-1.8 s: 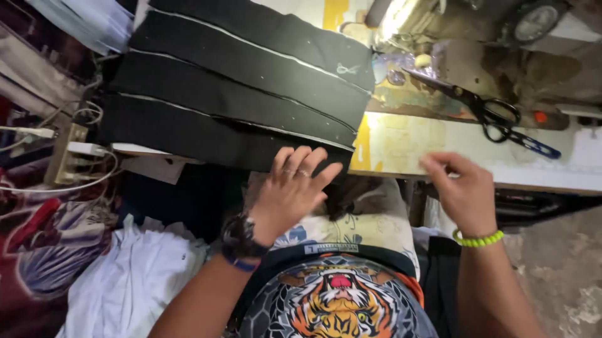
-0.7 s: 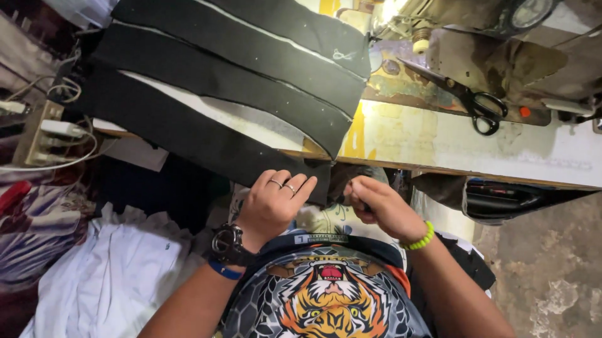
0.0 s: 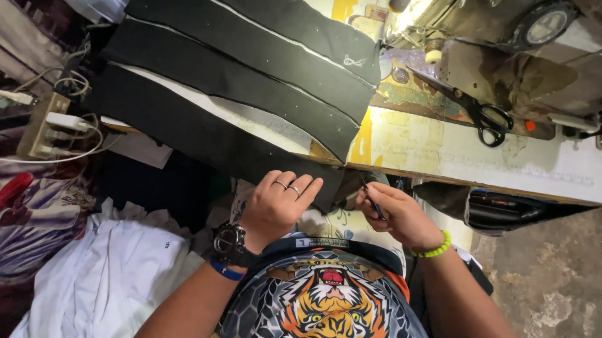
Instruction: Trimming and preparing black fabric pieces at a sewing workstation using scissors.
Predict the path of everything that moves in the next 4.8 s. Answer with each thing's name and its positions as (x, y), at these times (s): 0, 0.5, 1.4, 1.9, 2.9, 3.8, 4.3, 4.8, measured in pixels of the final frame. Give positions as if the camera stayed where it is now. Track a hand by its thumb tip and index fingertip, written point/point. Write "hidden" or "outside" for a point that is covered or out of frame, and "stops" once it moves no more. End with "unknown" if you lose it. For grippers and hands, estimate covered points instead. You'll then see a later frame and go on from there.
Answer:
blue thread snips: (373, 199) (350, 190) (534, 149) stops
black fabric strip: (212, 137) (208, 140) (385, 201) (462, 227) (435, 316) hidden hidden hidden
black fabric strip: (235, 83) (235, 83) (235, 83) (235, 83) (235, 83) (238, 98) (244, 93) (244, 93)
black fabric panel of joined strips: (259, 28) (259, 28) (259, 28) (259, 28) (259, 28) (268, 38) (281, 35) (281, 35)
white thread: hidden hidden hidden hidden hidden hidden (362, 183) (369, 199)
left hand: (310, 188)/(318, 181) (302, 193)/(315, 185) (432, 217)/(434, 200) (491, 232)/(487, 216) outside/(454, 331) (346, 168)/(337, 175) (354, 190)/(346, 192) (341, 213)/(324, 211)
right hand: (369, 186)/(362, 202) (349, 181)/(343, 196) (416, 223)/(437, 189) (475, 248)/(475, 237) outside/(438, 330) (340, 155)/(344, 172) (398, 162)/(392, 165) (468, 166)/(451, 144)

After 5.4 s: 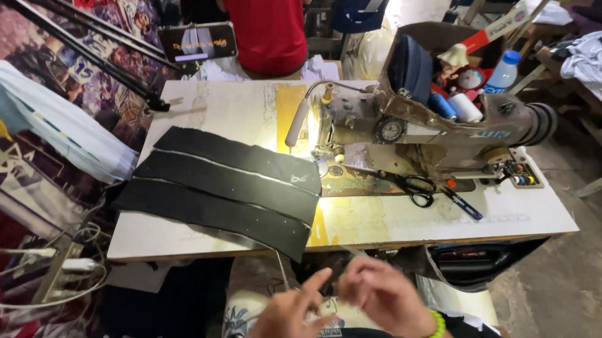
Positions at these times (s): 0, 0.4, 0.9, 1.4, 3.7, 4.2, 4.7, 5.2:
white thread: (285, 279) (314, 279) (323, 274) (335, 274) (329, 285) (318, 262) (330, 268) (325, 277)
left hand: (334, 321)/(327, 272) (331, 316)/(317, 324) (298, 329)/(294, 322) (312, 320)/(297, 325) (316, 299)/(313, 297) (286, 283)/(282, 280) (294, 294)/(287, 294) (319, 292)/(302, 296)
right hand: (366, 272)/(358, 292) (329, 317)/(314, 271) (400, 231)/(385, 234) (369, 264)/(358, 237) (352, 307)/(353, 301) (416, 246)/(419, 241) (436, 217)/(428, 227) (353, 282)/(348, 263)

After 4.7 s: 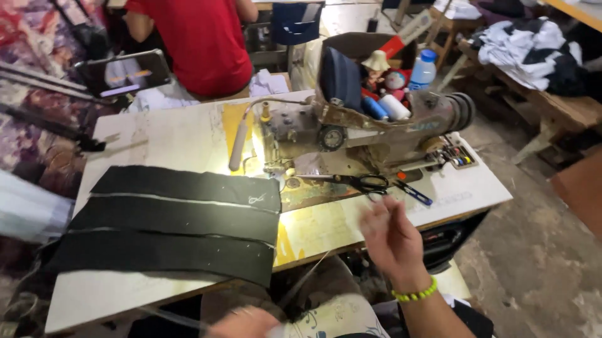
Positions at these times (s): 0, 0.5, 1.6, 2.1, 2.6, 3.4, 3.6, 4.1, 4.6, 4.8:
black fabric strip: (165, 254) (165, 254) (165, 254) (165, 259) (171, 276) (173, 272) (174, 273) (174, 274) (179, 272) (177, 270)
black fabric panel of joined strips: (183, 201) (183, 201) (183, 201) (183, 201) (179, 222) (178, 217) stops
white thread: (299, 284) (297, 295) (297, 249) (284, 242) (291, 291) (340, 272) (330, 290) (349, 279) (312, 257) (304, 262)
left hand: (269, 319)/(263, 321) (294, 310)/(278, 319) (166, 235)/(151, 224) (151, 251)/(124, 231) (147, 265)/(117, 237) (147, 263)/(119, 236) stops
right hand: (387, 213)/(381, 224) (323, 294)/(314, 276) (289, 278)/(285, 247) (313, 245)/(303, 261) (377, 306)/(351, 311) (378, 281)/(390, 291) (404, 332)/(406, 336) (364, 293)/(380, 289) (298, 277)/(313, 254) (301, 268)/(325, 277)

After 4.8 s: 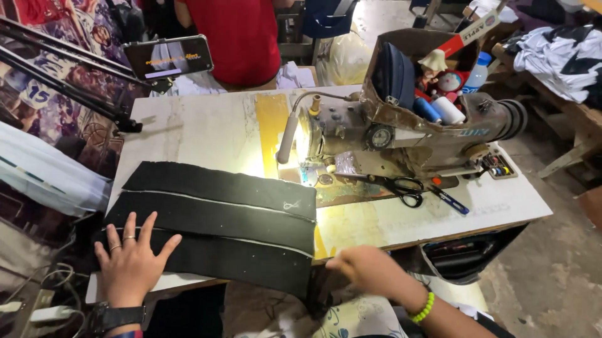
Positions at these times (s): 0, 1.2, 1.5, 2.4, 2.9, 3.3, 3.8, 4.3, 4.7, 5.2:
black fabric strip: (207, 254) (215, 255) (215, 254) (209, 258) (203, 257) (204, 253) (197, 264) stops
white thread: (334, 259) (386, 230) (349, 268) (426, 276) (332, 247) (517, 230) (415, 296) (428, 290) (420, 299) (440, 264)
left hand: (177, 241)/(153, 215) (176, 238)/(154, 214) (176, 238)/(155, 214) (176, 242)/(154, 216) (175, 236)/(154, 213) (175, 232)/(155, 211) (291, 210)/(288, 209) (344, 270)/(346, 274) (429, 311)/(426, 308) (425, 276)/(429, 267)
right hand: (331, 266)/(355, 277) (390, 231)/(369, 212) (333, 292)/(359, 288) (431, 242)/(406, 234) (325, 261)/(320, 248) (520, 223)/(518, 223) (415, 298)/(401, 298) (429, 291)/(423, 291) (424, 309)/(427, 324) (477, 252)/(476, 249)

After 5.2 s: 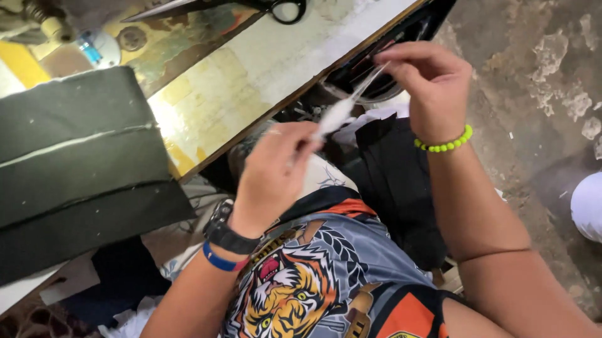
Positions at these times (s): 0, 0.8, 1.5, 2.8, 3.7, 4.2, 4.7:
blue thread snips: outside outside outside (230, 193) outside (298, 14) (298, 14)
black fabric strip: (89, 227) (89, 227) (89, 227) (48, 248) (62, 273) (198, 223) (445, 176)
left hand: (315, 145)/(317, 132) (276, 184)/(279, 172) (173, 217)/(160, 190) (137, 248)/(144, 241) (167, 286)/(144, 298) (171, 268)/(168, 241) (316, 149)/(324, 143)
right hand: (389, 67)/(387, 63) (359, 103)/(359, 94) (342, 138)/(338, 132) (235, 184)/(233, 190) (332, 9)/(342, 15) (214, 264)/(194, 218) unknown

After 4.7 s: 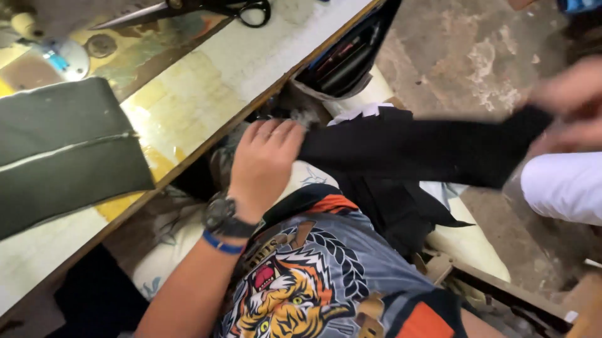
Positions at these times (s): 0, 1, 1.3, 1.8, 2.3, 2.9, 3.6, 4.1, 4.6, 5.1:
black fabric strip: (414, 152) (380, 178) (356, 180) stops
black fabric panel of joined strips: (66, 152) (66, 152) (66, 152) (66, 152) outside outside outside outside outside outside
left hand: (297, 138)/(304, 132) (248, 213)/(245, 202) (239, 217)/(238, 206) (211, 230)/(210, 215) (139, 235)/(105, 202) (124, 252)/(95, 210) (125, 224)/(119, 223) (128, 224)/(121, 221) (124, 215)/(122, 217) (107, 193)/(119, 199)

